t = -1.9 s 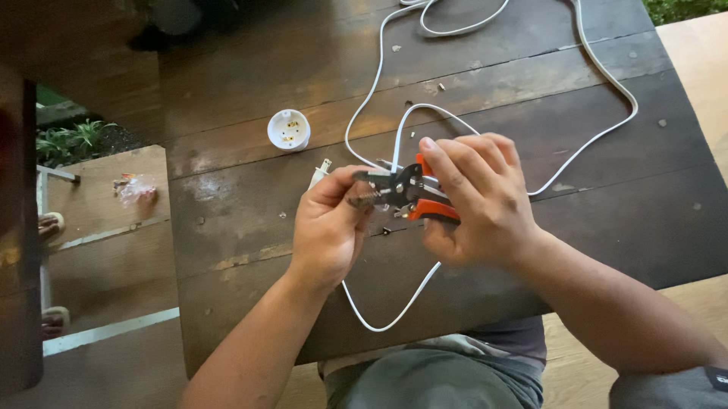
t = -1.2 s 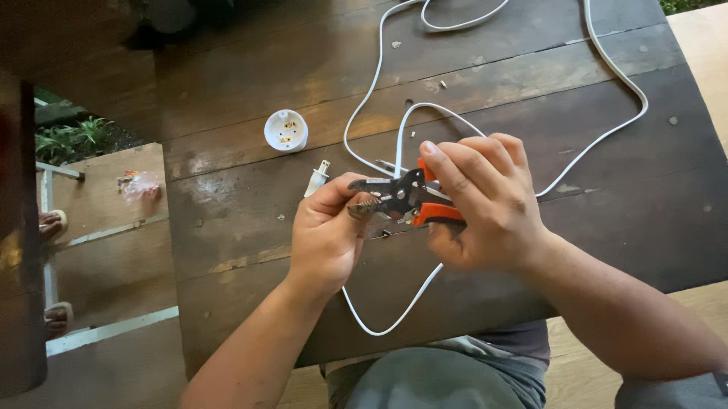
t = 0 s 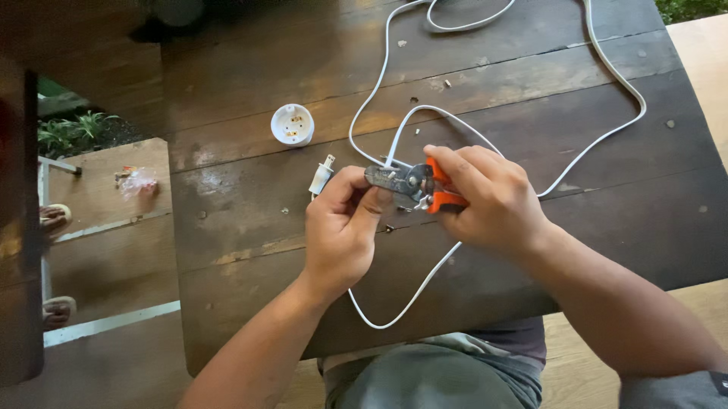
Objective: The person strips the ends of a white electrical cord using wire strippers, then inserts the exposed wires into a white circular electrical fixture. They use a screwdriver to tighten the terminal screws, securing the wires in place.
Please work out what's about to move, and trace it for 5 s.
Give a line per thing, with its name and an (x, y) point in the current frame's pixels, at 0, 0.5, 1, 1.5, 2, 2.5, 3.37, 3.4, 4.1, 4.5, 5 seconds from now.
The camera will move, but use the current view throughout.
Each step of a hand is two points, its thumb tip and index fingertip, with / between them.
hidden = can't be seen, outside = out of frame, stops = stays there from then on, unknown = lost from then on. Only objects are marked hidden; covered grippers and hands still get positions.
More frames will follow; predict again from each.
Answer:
orange-handled wire strippers: (425, 185) (426, 181) (486, 143) (470, 152) (432, 177) (427, 186) stops
white electrical cord with plug: (399, 131) (413, 134) (404, 129) (406, 130) (448, 121) (459, 132) (461, 132) (461, 132) (456, 134) stops
left hand: (387, 188)/(391, 186) (396, 190)/(391, 163) (381, 172)/(361, 140) (372, 168)/(377, 143) (360, 167)/(373, 163) (372, 187)/(385, 175) (379, 187)/(390, 181) (379, 187)/(390, 181) (376, 193)/(385, 185) stops
right hand: (445, 195)/(429, 147) (443, 192)/(431, 143) (497, 166)/(494, 115) (462, 184)/(472, 121) (441, 198)/(432, 135) (429, 202)/(430, 143) (427, 201)/(429, 144) (427, 201)/(428, 144) (433, 196)/(429, 146) (432, 199)/(428, 146) (441, 201)/(430, 150)

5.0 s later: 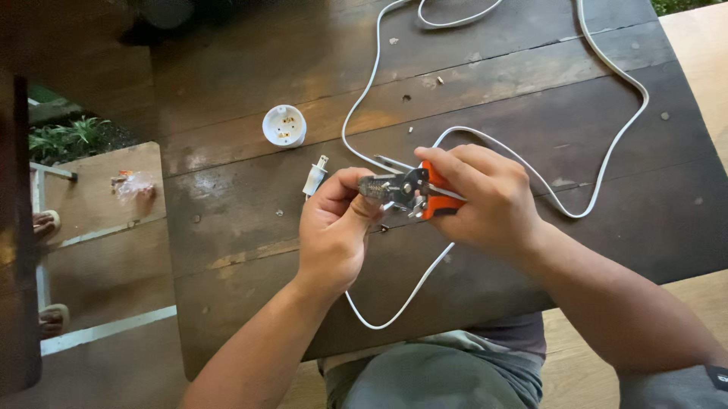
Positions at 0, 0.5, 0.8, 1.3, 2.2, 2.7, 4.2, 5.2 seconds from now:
orange-handled wire strippers: (420, 190) (418, 188) (417, 187) (498, 118) (496, 130) (505, 135) stops
white electrical cord with plug: (446, 133) (446, 137) (448, 137) (426, 163) (419, 159) (439, 144) (420, 155) (414, 154)
left hand: (369, 194)/(378, 186) (375, 191)/(383, 176) (378, 194)/(385, 186) (359, 177)/(374, 146) (380, 183)/(386, 173) (399, 196)/(400, 184) (399, 203)/(398, 203) (408, 207)/(403, 201)
right hand: (436, 199)/(422, 149) (429, 201)/(416, 150) (431, 200)/(416, 150) (484, 148)/(507, 95) (465, 156)/(483, 95) (420, 192)/(418, 172) (422, 202)/(425, 186) (429, 205)/(427, 196)

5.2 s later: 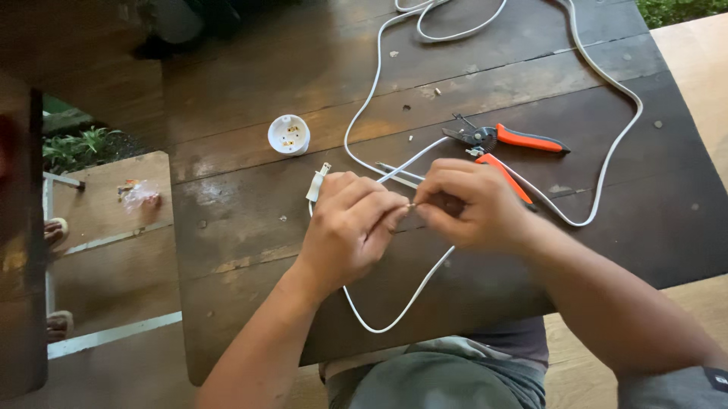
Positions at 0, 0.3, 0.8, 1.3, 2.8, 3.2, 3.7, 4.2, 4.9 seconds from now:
white electrical cord with plug: (412, 160) (415, 162) (418, 160) (421, 158) (423, 162) (427, 157) (437, 156) (430, 163) (423, 165)
left hand: (406, 211)/(401, 205) (405, 210)/(398, 213) (410, 223)/(408, 217) (408, 212)/(403, 206) (415, 222)/(408, 221) (403, 203)/(395, 189) (401, 209)/(411, 200) (404, 216)/(405, 201) (405, 220)/(405, 208)

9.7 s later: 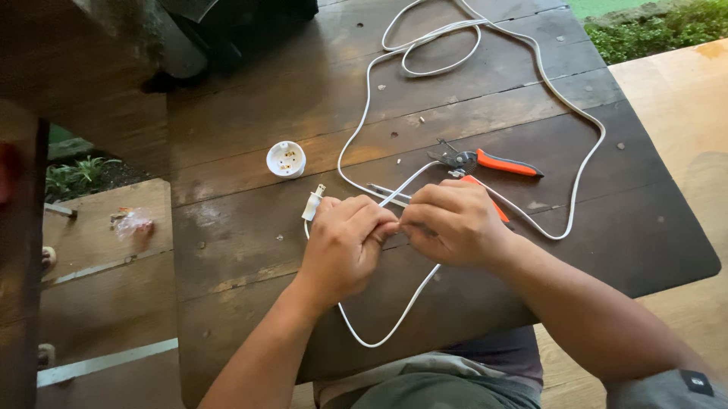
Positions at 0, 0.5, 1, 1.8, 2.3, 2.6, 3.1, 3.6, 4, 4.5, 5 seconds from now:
white electrical cord with plug: (406, 182) (404, 179) (417, 174) (427, 182) (427, 182) (427, 182) (427, 182) (427, 182) (427, 182) (427, 182) (399, 225)
white circular electrical fixture: (286, 159) (286, 159) (286, 159) (326, 178) (395, 226) (399, 227) (397, 221) (394, 220) (397, 215) (412, 211) (440, 207)
red-handled screwdriver: (391, 192) (391, 192) (391, 192) (482, 156) (527, 143) (501, 162) (499, 160) (495, 163) (583, 162) (458, 219) (485, 210)
left hand: (395, 225)/(391, 225) (381, 216)/(384, 205) (366, 199)/(341, 160) (321, 204)/(325, 155) (375, 244)/(405, 194) (378, 247)/(406, 194) (378, 242)/(400, 191) (376, 241)/(396, 190) (385, 243)/(390, 185) (402, 236)/(399, 177) (421, 240)/(413, 214)
right hand: (408, 226)/(409, 218) (404, 226)/(403, 209) (402, 219)/(393, 188) (492, 164)/(494, 125) (582, 124)/(624, 72) (544, 145)/(594, 80) (539, 145)/(588, 77) (570, 152)/(583, 85) (615, 133)/(606, 101) (430, 238)/(418, 203) (440, 223)/(442, 178)

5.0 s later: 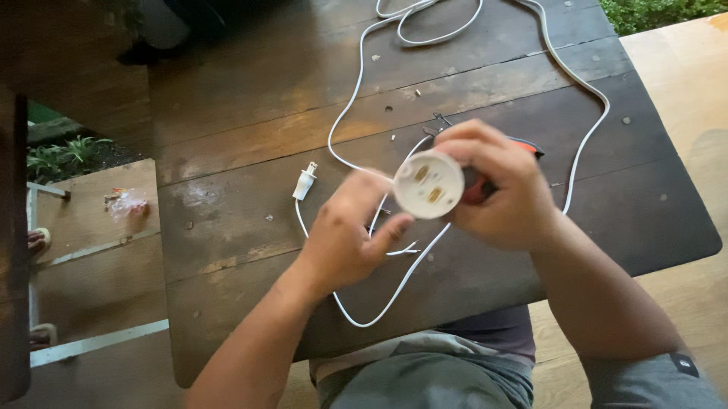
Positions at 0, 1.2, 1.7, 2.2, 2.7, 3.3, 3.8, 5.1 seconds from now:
white electrical cord with plug: (382, 202) (361, 188) (360, 189) (364, 192) (365, 183) (360, 209) (380, 167) (364, 177)
white circular electrical fixture: (429, 184) (422, 176) (419, 178) (416, 182) (420, 180) (407, 191) (422, 224) (420, 180)
red-handled screwdriver: (478, 187) (471, 173) (467, 174) (463, 178) (466, 189) (450, 184) (472, 213) (461, 182)
left hand: (411, 219)/(403, 191) (389, 207)/(385, 198) (389, 205)/(384, 196) (395, 206)/(382, 203) (391, 202)/(385, 186) (395, 204)/(389, 193) (382, 200)/(379, 193) (387, 194)/(385, 184)
right hand: (431, 201)/(433, 153) (425, 186)/(438, 153) (424, 190)/(434, 156) (419, 187)/(434, 160) (426, 182)/(429, 145) (424, 188)/(412, 163) (444, 244)/(414, 172) (413, 190)/(439, 153)

